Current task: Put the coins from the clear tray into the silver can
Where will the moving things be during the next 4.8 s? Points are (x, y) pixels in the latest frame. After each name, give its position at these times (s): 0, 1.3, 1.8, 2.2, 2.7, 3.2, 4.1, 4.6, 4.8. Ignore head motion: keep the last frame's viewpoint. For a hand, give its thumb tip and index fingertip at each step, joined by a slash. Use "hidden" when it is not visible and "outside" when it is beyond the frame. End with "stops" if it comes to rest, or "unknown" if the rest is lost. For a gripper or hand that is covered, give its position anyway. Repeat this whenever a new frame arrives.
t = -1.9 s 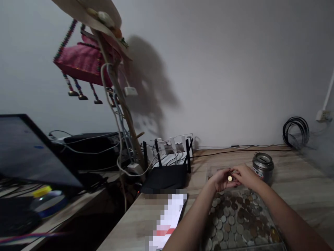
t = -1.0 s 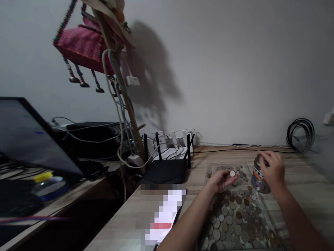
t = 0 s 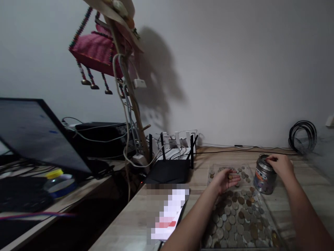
handful of coins: hidden hidden (243, 206) (247, 220) (247, 224) (248, 226) (230, 207) (232, 207) (232, 210)
left hand: (231, 170)/(236, 173) (241, 191)/(240, 187) (242, 214)/(242, 214) (249, 229)/(251, 224) (252, 235)/(253, 231) (251, 236)/(252, 237) (230, 197)/(234, 195) (233, 205)/(233, 199) (234, 201)/(233, 202)
right hand: (268, 159)/(268, 160) (264, 157)/(261, 155) (251, 221)/(247, 216) (260, 243)/(246, 221) (263, 250)/(255, 235) (271, 250)/(267, 244) (232, 200)/(232, 202) (271, 161)/(268, 159) (274, 161)/(272, 160)

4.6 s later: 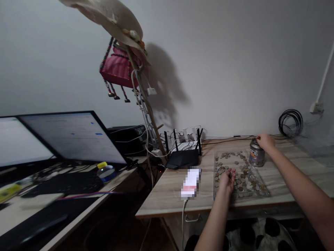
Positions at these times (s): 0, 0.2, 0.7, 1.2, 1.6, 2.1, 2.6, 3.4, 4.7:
left hand: (231, 172)/(230, 169) (231, 169)/(231, 170) (234, 170)/(235, 170) (234, 174)/(233, 169) (236, 169)/(235, 170) (236, 175)/(235, 168) (230, 169)/(231, 168) (228, 168)/(232, 168) (261, 184)/(257, 181)
right hand: (257, 141)/(256, 140) (259, 141)/(259, 141) (232, 172)/(230, 173) (260, 140)/(257, 139) (247, 150)/(245, 148) (246, 148)/(244, 147) (259, 141)/(257, 140) unknown

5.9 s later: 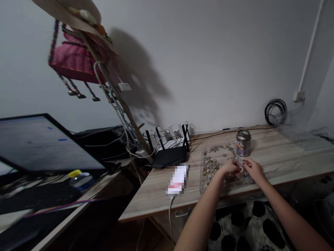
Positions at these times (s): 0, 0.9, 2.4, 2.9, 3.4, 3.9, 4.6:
handful of coins: (237, 168) (207, 171) (215, 151) (217, 149) (216, 150) stops
left hand: (240, 171)/(240, 169) (206, 167)/(207, 165) (218, 148)/(220, 148) (218, 148)/(219, 148) (219, 147)/(219, 148) (214, 149)/(217, 146) (218, 150)/(220, 147)
right hand: (245, 163)/(243, 160) (222, 192)/(222, 186) (224, 138)/(224, 140) (242, 131)/(244, 133) (220, 145)/(219, 145) (243, 132)/(243, 132) (216, 152)/(214, 152)

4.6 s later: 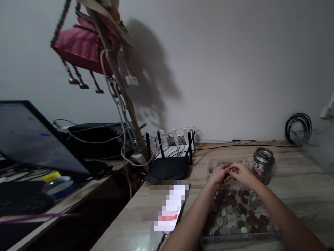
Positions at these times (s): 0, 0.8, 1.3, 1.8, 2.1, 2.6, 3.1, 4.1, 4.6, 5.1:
handful of coins: (227, 172) (229, 174) (226, 173) (225, 176) (224, 175) (226, 173) (224, 174) (264, 153) hidden hidden
left hand: (233, 171)/(235, 168) (231, 173)/(232, 167) (230, 172)/(232, 167) (230, 169)/(233, 167) (229, 168)/(232, 167) (225, 162)/(233, 166) (225, 164)/(231, 166) (220, 161)/(230, 165) (232, 180)/(231, 181) (241, 204)/(237, 201)
right hand: (229, 174)/(227, 172) (265, 153)/(263, 153) (229, 176)/(225, 174) (265, 152)/(264, 154) (265, 152)/(264, 154) (229, 176)/(225, 176) (265, 152)/(265, 153) (267, 153)/(265, 153) (236, 175)/(233, 174) (247, 212)/(245, 206)

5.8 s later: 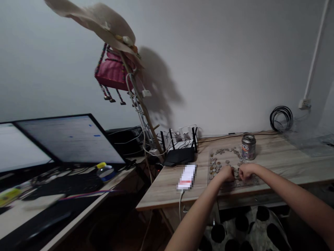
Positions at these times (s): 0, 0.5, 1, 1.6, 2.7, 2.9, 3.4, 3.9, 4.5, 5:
handful of coins: (233, 174) (234, 175) (234, 173) (222, 162) (213, 167) (213, 166) (213, 167) (216, 159) (220, 155) (219, 156)
left hand: (237, 178)/(237, 175) (235, 183)/(235, 178) (236, 181)/(235, 176) (223, 158)/(225, 158) (213, 163)/(212, 159) (213, 163)/(211, 160) (212, 164)/(211, 160) (215, 155)/(218, 153) (222, 153)/(224, 151) (222, 151)/(223, 153)
right hand: (246, 182)/(243, 182) (246, 183)/(244, 183) (242, 184)/(239, 181) (228, 163)/(226, 162) (229, 185)/(227, 185) (226, 182)/(224, 183) (227, 189)/(224, 186) (223, 165)/(223, 166) (238, 136)/(238, 136) (244, 134)/(244, 133)

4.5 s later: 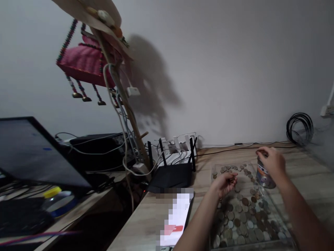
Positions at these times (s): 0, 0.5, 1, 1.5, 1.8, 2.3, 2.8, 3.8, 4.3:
right hand: (258, 153)/(257, 152) (266, 151)/(265, 149) (233, 178)/(232, 181) (234, 176)/(236, 176) (265, 151)/(264, 150) (246, 164)/(243, 163) (267, 153)/(264, 151) (240, 169)/(239, 170) (269, 153)/(268, 153)

